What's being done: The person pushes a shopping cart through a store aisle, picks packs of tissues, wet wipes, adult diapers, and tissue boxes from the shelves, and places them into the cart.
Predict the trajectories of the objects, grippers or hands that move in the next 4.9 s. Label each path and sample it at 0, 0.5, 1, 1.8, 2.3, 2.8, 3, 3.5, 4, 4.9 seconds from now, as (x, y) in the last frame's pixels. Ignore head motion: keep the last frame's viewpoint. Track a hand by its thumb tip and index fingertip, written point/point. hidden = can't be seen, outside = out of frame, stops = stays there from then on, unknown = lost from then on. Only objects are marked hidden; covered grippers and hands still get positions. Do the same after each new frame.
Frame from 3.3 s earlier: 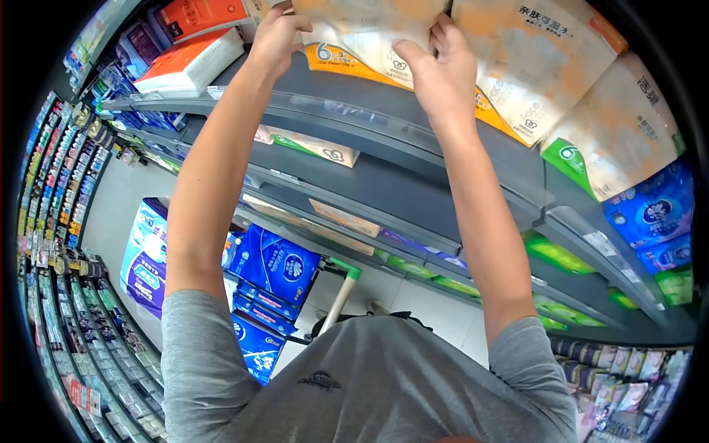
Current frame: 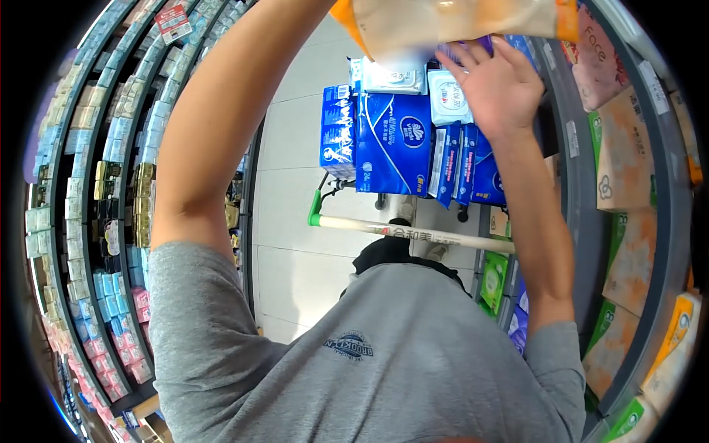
beige and orange tissue pack: hidden hidden (422, 30) (425, 24) (421, 20) (400, 34) stops
shopping cart with green-ended handle: (415, 155) (415, 155) (415, 155) (415, 155) (415, 155) (415, 155) (415, 155) (426, 145) (429, 141) (424, 158)

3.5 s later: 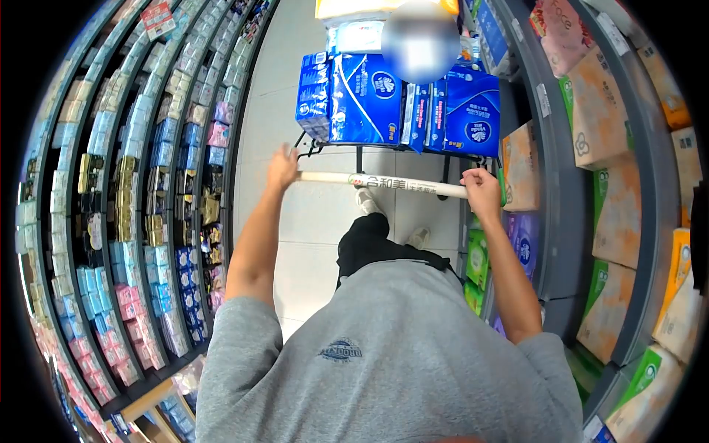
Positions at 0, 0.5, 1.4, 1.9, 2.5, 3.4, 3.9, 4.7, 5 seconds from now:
shopping cart with green-ended handle: (399, 109) (398, 104) (399, 120) (401, 120) (397, 115) (401, 110) (401, 108) (397, 108) (398, 92)
left hand: (294, 151)/(285, 146) (299, 162)/(293, 149) (294, 162)/(282, 156) (290, 167)/(283, 164) (292, 176)/(283, 172) (293, 180)/(285, 177) (294, 179)/(287, 176) (295, 170)/(286, 163) (275, 152)/(259, 147)
right hand: (466, 175)/(464, 176) (477, 164)/(480, 167) (475, 187)/(492, 183) (476, 188)/(492, 186) (478, 185)/(493, 180) (481, 186)/(494, 180) (481, 177)/(494, 171) (473, 181)/(485, 177) (478, 183)/(486, 175)

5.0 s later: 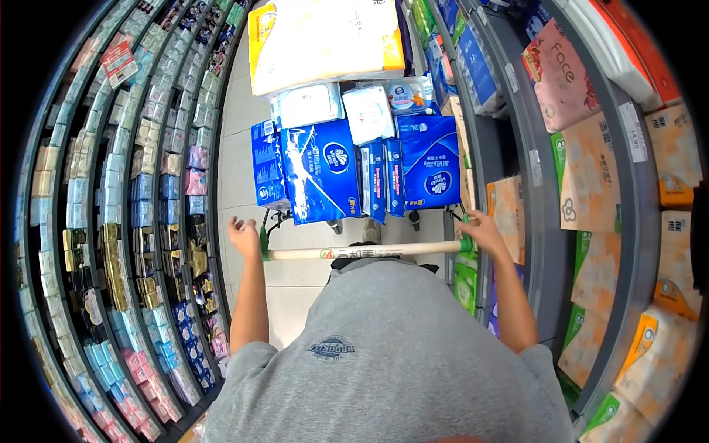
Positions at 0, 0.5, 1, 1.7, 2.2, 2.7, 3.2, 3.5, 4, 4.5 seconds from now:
beige and orange tissue pack: (326, 40) (326, 40) (331, 38) (302, 1) hidden hidden hidden hidden hidden hidden
left hand: (251, 221)/(234, 215) (254, 87)/(251, 89) (268, 73)/(274, 73) (211, 55)/(223, 43) outside unknown
right hand: (459, 227)/(466, 214) (422, 66)/(426, 72) (388, 38)/(410, 50) outside unknown

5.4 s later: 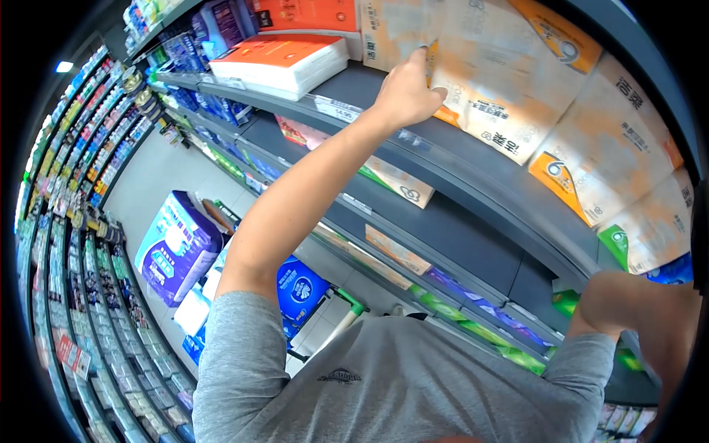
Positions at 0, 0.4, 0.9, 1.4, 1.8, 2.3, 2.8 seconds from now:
left hand: (442, 91)/(426, 61) (283, 110)/(274, 89) (140, 273)/(137, 264) (158, 286)/(154, 277) (240, 228)/(241, 220) (326, 213)/(330, 201) (267, 244)/(268, 232)

